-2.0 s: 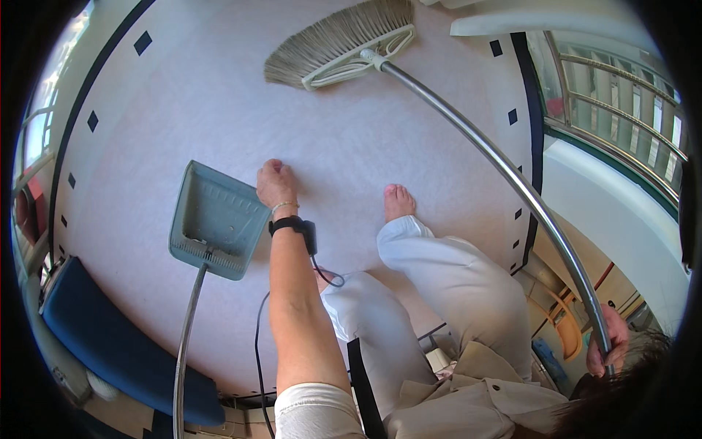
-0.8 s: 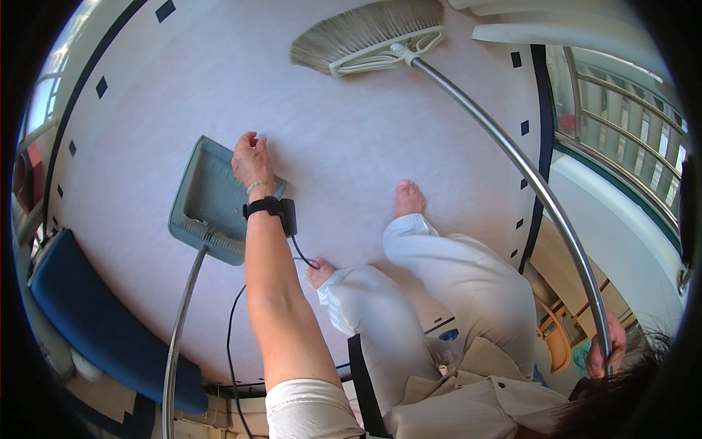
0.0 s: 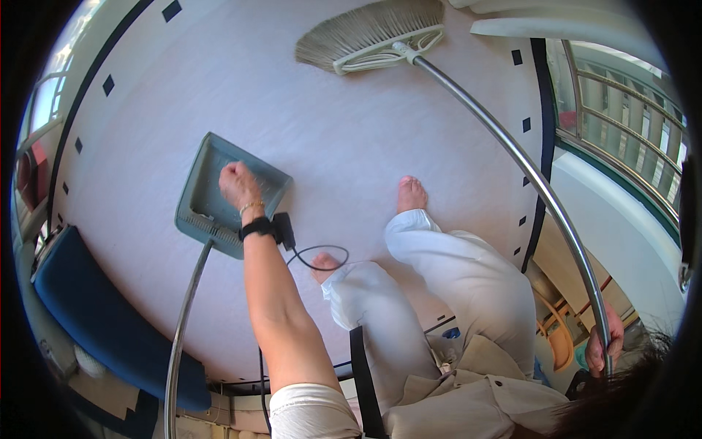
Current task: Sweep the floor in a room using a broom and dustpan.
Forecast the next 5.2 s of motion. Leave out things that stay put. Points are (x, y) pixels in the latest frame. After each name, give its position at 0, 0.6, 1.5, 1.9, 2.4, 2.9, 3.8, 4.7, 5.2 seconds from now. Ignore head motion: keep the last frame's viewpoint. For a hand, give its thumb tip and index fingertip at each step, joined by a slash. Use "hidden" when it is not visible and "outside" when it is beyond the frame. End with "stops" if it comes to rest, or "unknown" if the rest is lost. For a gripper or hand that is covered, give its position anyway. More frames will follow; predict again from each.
broom with metal handle: (401, 47) (397, 49) (398, 44) (413, 45) (437, 51) (112, 96) (153, 386) (116, 387) hidden
gray-green long-handled dustpan: (219, 209) (219, 209) (219, 209) (219, 209) (219, 209) (222, 210) (227, 264) (217, 259) (171, 236)
left hand: (240, 165)/(243, 168) (268, 122)/(261, 119) (224, 214)/(218, 209) (242, 295)/(221, 279) unknown
right hand: (614, 337)/(603, 299) (613, 347)/(592, 310) (623, 329)/(598, 287) (633, 309)/(613, 267) (656, 292)/(637, 258) unknown

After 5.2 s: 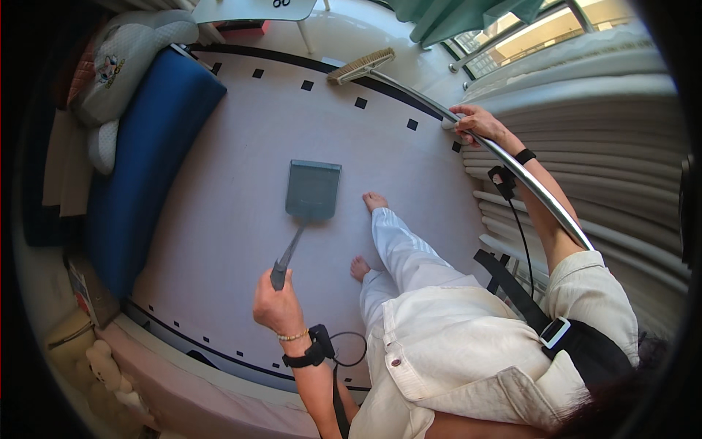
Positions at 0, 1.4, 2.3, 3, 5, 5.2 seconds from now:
broom with metal handle: (367, 70) (291, 74) (292, 98) (235, 94) (260, 188) (239, 213)
gray-green long-handled dustpan: (313, 191) (291, 190) (290, 187) (267, 195) (249, 226) (249, 226)
left hand: (290, 275)/(278, 274) (256, 264)/(242, 268) (255, 251)/(241, 257) (226, 262)/(216, 269) (322, 317)/(307, 306) (351, 314)/(345, 305)
right hand: (458, 129)/(450, 115) (417, 103)/(404, 90) (402, 130)/(391, 114) (354, 111)/(344, 99) (402, 207)/(389, 191) (410, 218)/(392, 204)

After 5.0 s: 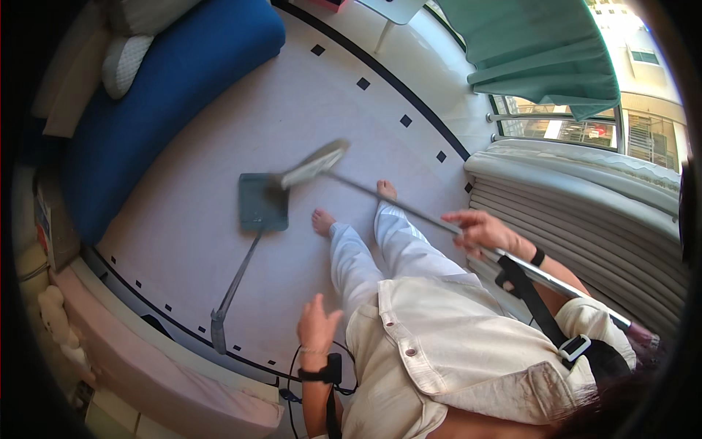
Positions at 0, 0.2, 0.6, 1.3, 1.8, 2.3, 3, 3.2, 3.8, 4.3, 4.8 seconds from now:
broom with metal handle: (322, 169) (300, 191) (350, 96) (369, 81) (381, 70) (376, 77) (376, 78) (381, 79) (380, 80) (380, 80) (385, 77)
left hand: (338, 313)/(322, 299) (357, 314)/(351, 303) (383, 345)/(386, 345) (437, 278)/(434, 279) (382, 228)/(379, 227) (321, 109)/(321, 103) (299, 103)/(297, 104) (276, 114)/(274, 116) (271, 120)/(267, 120) (265, 133)/(265, 135) (242, 190)/(240, 190)
right hand: (464, 240)/(449, 220) (477, 254)/(456, 234) (493, 196)/(476, 175) (487, 182)/(476, 161) (502, 175)/(495, 157) (501, 185)/(493, 187) (471, 171)/(480, 158) (476, 174)/(481, 162) (472, 173)/(478, 165) (471, 175)/(476, 165) (477, 175)/(483, 162)

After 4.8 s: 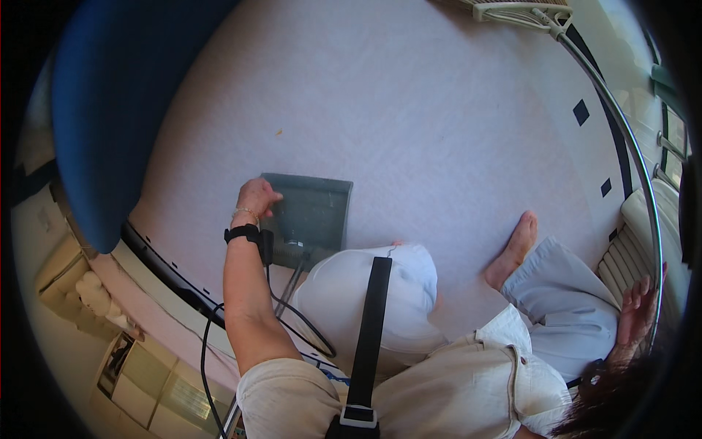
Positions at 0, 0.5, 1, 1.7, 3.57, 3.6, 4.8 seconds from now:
broom with metal handle: (545, 19) (547, 22) (547, 20) (541, 21) (568, 24) (570, 26) (549, 22)
left hand: (279, 195)/(277, 194) (283, 135)/(279, 133) (289, 204)/(290, 205) (403, 73)/(402, 69) (466, 62)/(464, 56) (465, 61)/(463, 56) (276, 243)/(274, 244)
right hand: (652, 296)/(662, 261) (652, 294)/(661, 264) (653, 292)/(664, 261) (648, 293)/(656, 263) (652, 301)/(657, 264) (652, 301)/(657, 264) (670, 284)/(673, 252)

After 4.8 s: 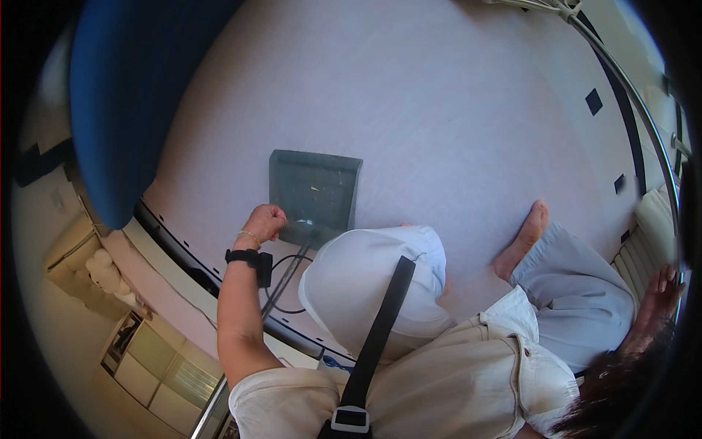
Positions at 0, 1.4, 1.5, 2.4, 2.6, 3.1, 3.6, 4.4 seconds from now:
broom with metal handle: (566, 11) outside outside outside (548, 4) (590, 18) (593, 22) (598, 23)
left hand: (287, 219)/(285, 220) (451, 121)/(452, 116) (449, 121)/(449, 117) (316, 166)/(310, 166) (439, 114)/(438, 106) (503, 92)/(503, 87) (506, 93)/(503, 92) (517, 99)/(514, 96)

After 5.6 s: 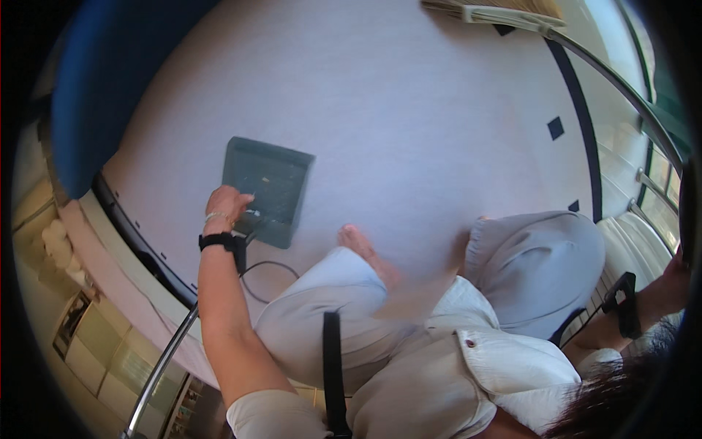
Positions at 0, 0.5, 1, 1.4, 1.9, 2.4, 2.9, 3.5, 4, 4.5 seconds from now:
broom with metal handle: hidden hidden hidden (540, 27) (545, 29) (547, 28) (540, 26) (542, 25) (544, 25) (600, 56)
left hand: (248, 206)/(243, 204) (268, 166)/(267, 172) (306, 150)/(302, 146) (444, 94)/(442, 87) (428, 86)/(425, 86) (242, 184)/(242, 179) (370, 74)/(366, 70) (295, 112)/(295, 114) (298, 147)/(295, 146) (504, 78)/(505, 71)

